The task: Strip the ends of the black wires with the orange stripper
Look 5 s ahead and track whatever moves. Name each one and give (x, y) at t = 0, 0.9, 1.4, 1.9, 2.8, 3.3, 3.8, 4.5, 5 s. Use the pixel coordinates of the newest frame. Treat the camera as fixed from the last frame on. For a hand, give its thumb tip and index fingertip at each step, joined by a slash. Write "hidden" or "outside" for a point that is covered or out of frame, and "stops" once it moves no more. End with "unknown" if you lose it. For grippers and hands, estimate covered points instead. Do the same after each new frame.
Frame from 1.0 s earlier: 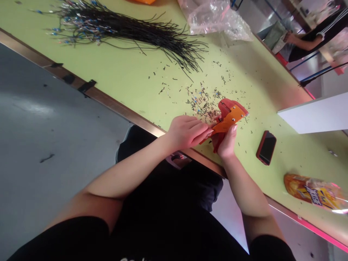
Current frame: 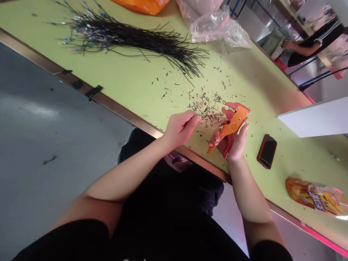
orange and red wire stripper: (232, 125) (221, 133) (218, 130) (223, 132) (222, 127) (220, 126) (218, 124) (225, 130) (214, 135)
short black wire: (200, 116) (205, 119) (201, 116) (197, 114) (210, 126) (209, 127) (209, 128) (198, 117) (202, 120)
left hand: (200, 117)/(200, 125) (203, 119)/(199, 127) (202, 115)/(197, 123) (191, 103)/(190, 114) (206, 126)/(201, 132) (208, 129)/(203, 137) (210, 133)/(202, 135) (196, 116)/(196, 124) (201, 118)/(196, 127)
right hand: (249, 121)/(220, 126) (235, 132)/(206, 134) (213, 136)/(206, 138) (228, 144)/(216, 137) (240, 130)/(206, 133) (235, 130)/(204, 122) (224, 130)/(208, 128) (241, 129)/(211, 135) (229, 133)/(202, 142)

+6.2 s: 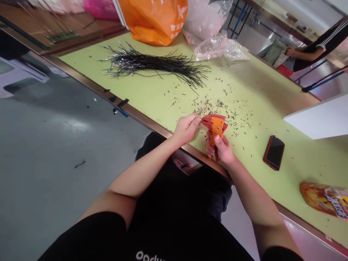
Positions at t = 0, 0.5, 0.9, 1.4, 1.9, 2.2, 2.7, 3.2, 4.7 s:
orange and red wire stripper: (216, 130) (242, 126) (220, 128) (217, 127) (219, 125) (219, 125) (218, 124) (223, 128) (218, 132)
short black wire: (202, 120) (201, 115) (210, 125) (209, 125) (211, 127) (211, 128) (211, 128) (202, 118) (202, 120)
left hand: (203, 118)/(199, 127) (200, 115)/(200, 123) (206, 125)/(202, 133) (210, 127)/(202, 138) (212, 130)/(203, 136) (211, 131)/(205, 135) (208, 130)/(205, 134) (203, 118)/(200, 127) (201, 121)/(199, 126)
right hand: (214, 135)/(208, 141) (251, 128)/(231, 122) (232, 129)/(207, 128) (226, 129)/(204, 124) (223, 129)/(205, 131) (215, 130)/(209, 138) (212, 131)/(212, 142) (235, 122)/(211, 127) (227, 133)/(205, 133)

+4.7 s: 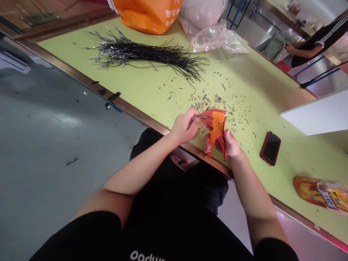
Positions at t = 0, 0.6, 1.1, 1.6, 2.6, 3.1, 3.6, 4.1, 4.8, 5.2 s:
orange and red wire stripper: (216, 128) (220, 128) (219, 128) (218, 127) (245, 120) (223, 123) (218, 122) stops
short black wire: (200, 116) (204, 116) (205, 117) (203, 118) (203, 111) (209, 116) (211, 120) stops
left hand: (199, 117)/(197, 121) (203, 117)/(202, 121) (200, 119)/(203, 121) (200, 118)/(200, 121) (201, 112)/(202, 113) (204, 118)/(206, 118) (205, 123)/(207, 122) (207, 122)/(206, 125) (206, 125)/(206, 127) (207, 126)/(206, 129)
right hand: (226, 129)/(203, 129) (227, 128)/(206, 127) (225, 128)/(206, 129) (217, 128)/(207, 130) (249, 121)/(229, 112) (233, 124)/(207, 119) (230, 123)/(201, 127) (228, 124)/(202, 120) unknown

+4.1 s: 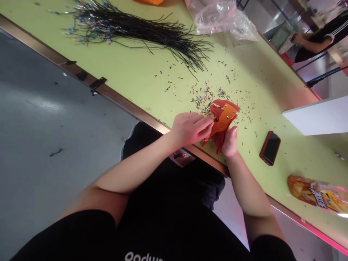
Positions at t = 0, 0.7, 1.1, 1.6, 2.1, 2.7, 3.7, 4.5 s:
orange and red wire stripper: (222, 121) (223, 121) (224, 121) (226, 120) (223, 124) (222, 125) (232, 115) (221, 120)
short black wire: (214, 119) (214, 121) (215, 122) (214, 122) (202, 112) (209, 110) (197, 102) (202, 105)
left hand: (211, 121)/(210, 124) (210, 124)/(210, 127) (212, 126)/(210, 129) (213, 128)/(210, 129) (205, 111)/(204, 117) (208, 110)/(204, 121) (199, 100)/(197, 112) (202, 106)/(201, 107)

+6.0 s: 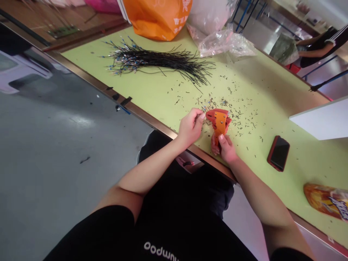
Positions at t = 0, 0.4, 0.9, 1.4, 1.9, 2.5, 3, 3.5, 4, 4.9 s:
orange and red wire stripper: (219, 125) (219, 126) (214, 125) (216, 125) (219, 125) (217, 125) (217, 125) (218, 125) (215, 125) (225, 121)
right hand: (221, 134)/(216, 145) (221, 137)/(214, 145) (219, 143)/(209, 144) (213, 141)/(204, 141) (219, 139)/(207, 139) (218, 137)/(207, 140) (218, 137)/(208, 142) (216, 138)/(209, 143) (210, 141)/(210, 147) (220, 135)/(210, 135)

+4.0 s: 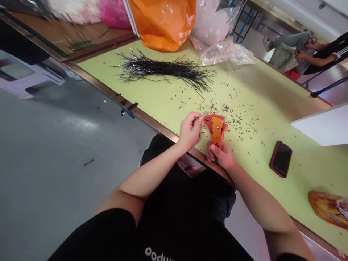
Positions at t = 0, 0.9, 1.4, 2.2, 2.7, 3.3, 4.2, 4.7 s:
orange and red wire stripper: (216, 130) (226, 126) (221, 128) (224, 128) (223, 128) (224, 128) (229, 126) (224, 127)
short black wire: (203, 117) (209, 125) (213, 126) (215, 128) (215, 128) (215, 131) (204, 121) (205, 119)
left hand: (204, 115)/(202, 121) (209, 124)/(210, 124) (210, 128)/(212, 128) (212, 131)/(214, 131) (211, 131)/(212, 131) (211, 132)/(214, 132) (206, 122)/(206, 122) (204, 120)/(205, 119)
right hand: (211, 144)/(211, 151) (221, 139)/(211, 139) (221, 140)/(209, 146) (223, 140)/(210, 146) (222, 142)/(208, 147) (220, 142)/(213, 147) (223, 140)/(212, 132) (216, 137)/(212, 135)

